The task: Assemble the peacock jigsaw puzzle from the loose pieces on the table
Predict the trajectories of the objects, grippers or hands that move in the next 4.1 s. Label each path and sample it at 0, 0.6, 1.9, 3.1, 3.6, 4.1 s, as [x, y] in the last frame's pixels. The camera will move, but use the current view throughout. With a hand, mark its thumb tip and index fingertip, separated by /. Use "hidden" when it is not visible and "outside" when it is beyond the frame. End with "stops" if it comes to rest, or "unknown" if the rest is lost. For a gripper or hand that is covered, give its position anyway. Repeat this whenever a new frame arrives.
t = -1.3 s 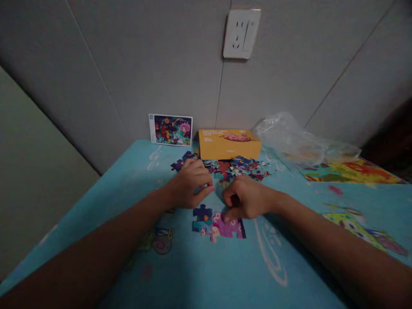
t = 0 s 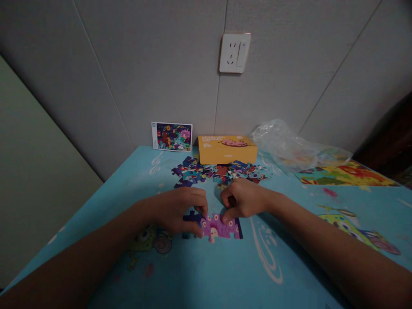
left hand: [203, 241]/[204, 220] [200, 245]/[204, 225] [202, 241]/[205, 229] [201, 230]/[196, 232] [202, 227]/[196, 230] [197, 227]/[183, 228]

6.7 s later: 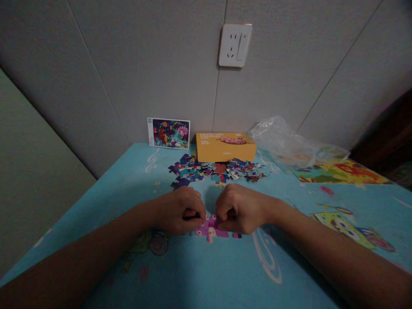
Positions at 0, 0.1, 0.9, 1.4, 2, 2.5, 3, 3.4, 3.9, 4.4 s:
left hand: [200, 220]/[200, 228] [201, 221]/[199, 229] [200, 220]/[199, 230] [200, 215]/[198, 224] [198, 207]/[195, 214] [198, 208]/[194, 214] [177, 168]/[170, 163] [183, 170]/[177, 162] [181, 170]/[175, 164] [179, 170]/[169, 164]
right hand: [225, 226]/[234, 227] [226, 225]/[238, 224] [227, 225]/[239, 224] [227, 223]/[238, 223] [225, 220]/[231, 219] [223, 220]/[217, 215] [224, 207]/[225, 209] [222, 206]/[224, 208] stops

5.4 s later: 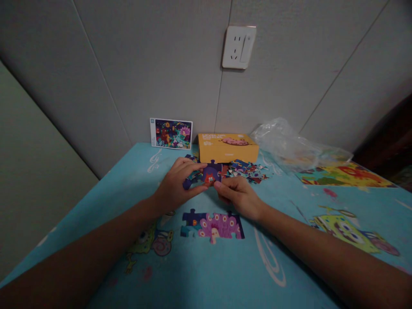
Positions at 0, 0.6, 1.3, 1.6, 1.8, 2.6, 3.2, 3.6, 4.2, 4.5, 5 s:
purple puzzle piece with orange spot: [212, 174] [175, 163] [177, 169] [177, 169] [177, 169] hidden hidden hidden hidden hidden hidden
dark indigo puzzle piece: [187, 184] [187, 184] [184, 182] [191, 190] [203, 199] [177, 170] hidden hidden hidden hidden hidden
teal and white puzzle piece: hidden hidden hidden hidden hidden [190, 173] [187, 174] [181, 169] [210, 175] [209, 179] [175, 166]
left hand: [207, 185]/[207, 165] [172, 167]/[172, 154] [193, 188]/[181, 178] [200, 179]/[192, 182] [206, 182]/[207, 184] [172, 166]/[172, 165] [191, 180]/[191, 170] [187, 168]/[188, 169] [205, 184]/[206, 167] [200, 180]/[206, 172] [167, 166]/[173, 160]
right hand: [213, 182]/[227, 200] [216, 184]/[209, 181] [215, 189]/[210, 190] [209, 197]/[207, 195] [206, 208]/[218, 209] [216, 187]/[216, 192] [214, 190]/[213, 194] [214, 190]/[213, 194] [214, 184]/[216, 192] [216, 182]/[220, 198] [217, 180]/[217, 191]

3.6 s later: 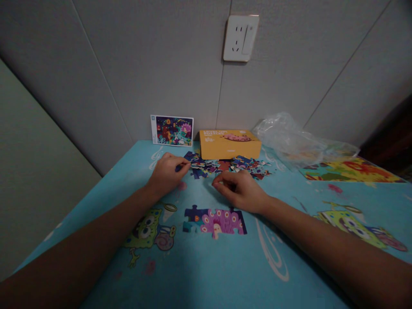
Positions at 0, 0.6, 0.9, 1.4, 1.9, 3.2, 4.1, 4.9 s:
teal and white puzzle piece: [182, 167] [211, 171] [211, 176] [176, 163] hidden hidden hidden hidden
blue puzzle piece with green patch: [198, 173] [198, 173] [198, 173] [198, 173] [198, 173] [200, 175] [201, 179] [180, 166]
left hand: [188, 165]/[190, 166] [206, 180]/[207, 163] [201, 176]/[208, 168] [168, 163]/[174, 157] [195, 177]/[196, 169] [194, 176]/[191, 177] [192, 180]/[191, 180] [170, 163]/[176, 162]
right hand: [216, 186]/[215, 191] [216, 180]/[218, 188] [218, 178]/[222, 194] [219, 177]/[219, 188] [217, 178]/[222, 190] [216, 180]/[227, 191] [216, 179]/[223, 188] [228, 170]/[224, 170]

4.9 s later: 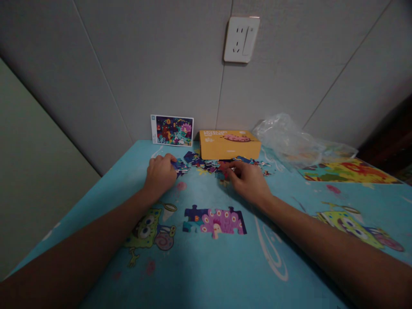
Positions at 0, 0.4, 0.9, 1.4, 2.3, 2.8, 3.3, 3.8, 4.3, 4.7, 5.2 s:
red and teal puzzle piece: hidden hidden [224, 175] [219, 179] [211, 180] [180, 166] [185, 173] hidden hidden hidden hidden
reddish-brown puzzle piece: [224, 166] [224, 166] [224, 166] [224, 166] hidden hidden hidden [223, 168] [217, 173] [216, 172] [213, 171]
left hand: [170, 163]/[176, 162] [184, 171]/[181, 167] [186, 174]/[183, 171] [186, 173]/[184, 167] [205, 183]/[206, 170] [186, 165]/[190, 165] [192, 173]/[188, 173] [194, 178]/[192, 175] [193, 177]/[193, 176] [194, 178]/[194, 176] [205, 188]/[205, 166]
right hand: [228, 170]/[224, 170] [228, 175]/[229, 180] [226, 176]/[228, 176] [224, 184]/[226, 177] [219, 185]/[214, 172] [224, 176]/[220, 168] [222, 177]/[219, 164] [222, 178]/[219, 171] [221, 178]/[221, 175] [220, 177]/[219, 173] [218, 179]/[216, 178]

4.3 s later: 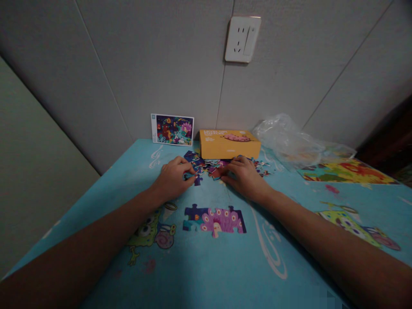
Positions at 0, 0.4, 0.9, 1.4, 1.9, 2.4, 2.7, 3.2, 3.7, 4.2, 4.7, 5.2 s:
reddish-brown puzzle piece: [217, 173] [217, 172] [214, 171] [186, 167] [188, 170] [190, 170] [191, 171] [191, 171] [191, 171] [191, 171] hidden hidden
purple and red puzzle piece: hidden hidden hidden [220, 174] [215, 174] [214, 175] [214, 176] [213, 178] [208, 180] [211, 183] stops
left hand: [194, 177]/[194, 175] [194, 177]/[195, 176] [205, 188]/[206, 165] [189, 173]/[189, 165] [194, 176]/[189, 171] [195, 177]/[191, 170] [200, 184]/[195, 169] [195, 180]/[195, 168] [195, 179]/[195, 168] [194, 178]/[194, 168] [200, 182]/[204, 174] [203, 192]/[206, 184]
right hand: [222, 178]/[221, 174] [220, 176]/[219, 172] [218, 178]/[217, 178] [217, 181]/[222, 175] [217, 181]/[218, 179] [218, 183]/[217, 180] [218, 183]/[217, 180] [219, 184]/[216, 180] [216, 186]/[212, 183] [219, 185]/[211, 183] [220, 185]/[212, 182] [220, 185]/[213, 177]

